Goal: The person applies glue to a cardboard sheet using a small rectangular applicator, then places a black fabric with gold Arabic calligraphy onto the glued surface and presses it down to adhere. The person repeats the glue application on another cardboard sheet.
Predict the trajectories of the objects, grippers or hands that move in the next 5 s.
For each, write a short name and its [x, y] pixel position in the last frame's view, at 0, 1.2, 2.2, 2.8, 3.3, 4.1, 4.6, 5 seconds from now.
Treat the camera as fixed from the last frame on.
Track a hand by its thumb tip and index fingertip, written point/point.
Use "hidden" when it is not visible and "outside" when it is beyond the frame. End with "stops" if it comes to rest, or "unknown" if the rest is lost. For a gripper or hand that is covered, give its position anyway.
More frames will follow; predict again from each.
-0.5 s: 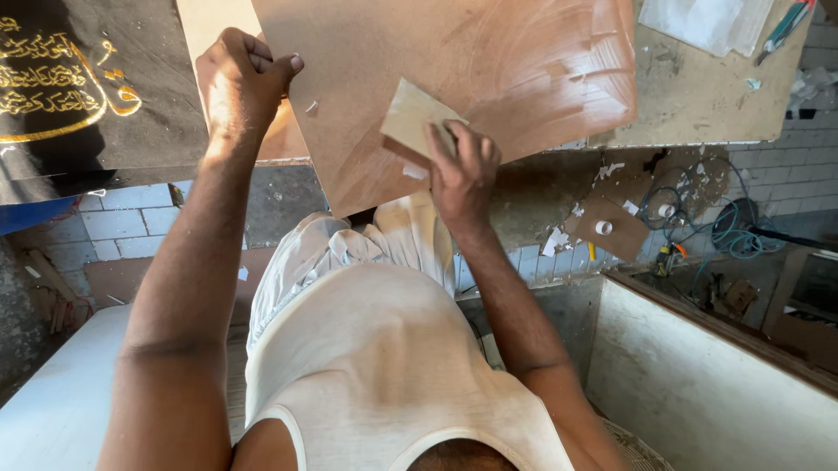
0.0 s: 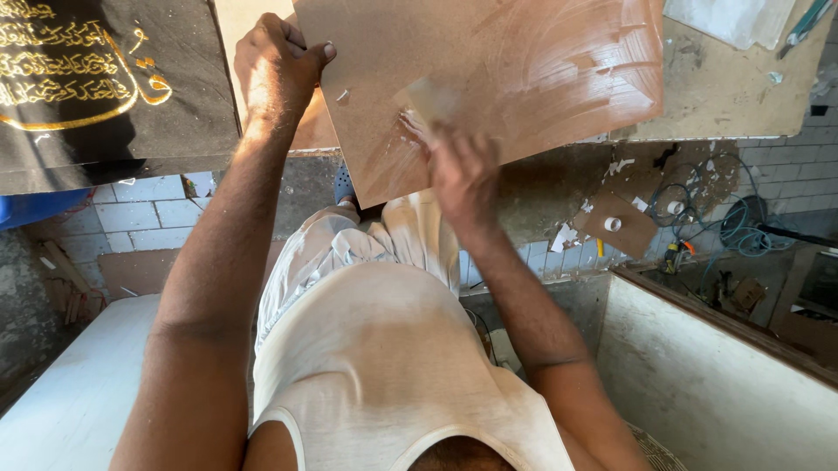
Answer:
small rectangular glue applicator card: [427, 106] [591, 207] [395, 173] [577, 62] [538, 2] [630, 221] [605, 104] [584, 98]
brown glue-coated cardboard sheet: [478, 65] [462, 73] [460, 74] [459, 58] [458, 46] [561, 48] outside outside
left hand: [330, 49]/[295, 48] [448, 199]/[448, 209] [344, 96]/[317, 6] [348, 93]/[323, 4] [347, 93]/[326, 3] [445, 136]/[424, 57] [315, 157]/[266, 85] [290, 154]/[228, 96]
right hand: [441, 148]/[437, 129] [589, 232]/[588, 218] [433, 190]/[430, 177] [551, 92]/[550, 83] [531, 25]/[529, 25] [631, 237]/[632, 221] [626, 119]/[619, 107] [609, 104]/[597, 97]

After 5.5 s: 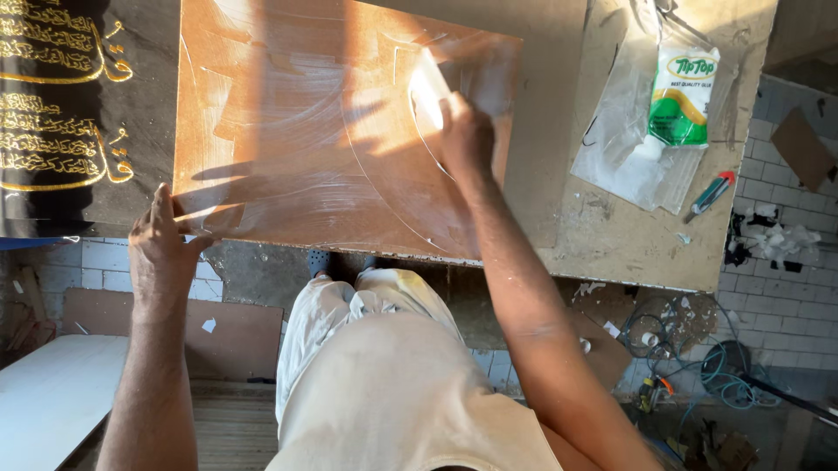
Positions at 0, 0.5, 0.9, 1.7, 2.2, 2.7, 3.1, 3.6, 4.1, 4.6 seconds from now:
small rectangular glue applicator card: [431, 89] [475, 129] [446, 201] [577, 226] [568, 224] stops
black fabric with gold Arabic calligraphy: [59, 105] [59, 105] [59, 105] [59, 105] [59, 105] [59, 105] [59, 105] outside outside outside
left hand: [214, 237]/[162, 186] [221, 242]/[168, 191] [212, 237]/[167, 191] [214, 240]/[171, 186] [205, 236]/[151, 182] [171, 244]/[137, 189] [150, 227]/[148, 218] [98, 201]/[69, 185] [31, 202]/[18, 197] outside
right hand: [443, 108]/[445, 117] [473, 153]/[474, 148] [463, 220]/[463, 216] [574, 245]/[586, 250] [483, 260]/[489, 257] [476, 269]/[490, 266] [427, 295]/[446, 292] [317, 253]/[335, 244] [237, 228]/[246, 214] [31, 154]/[51, 126]

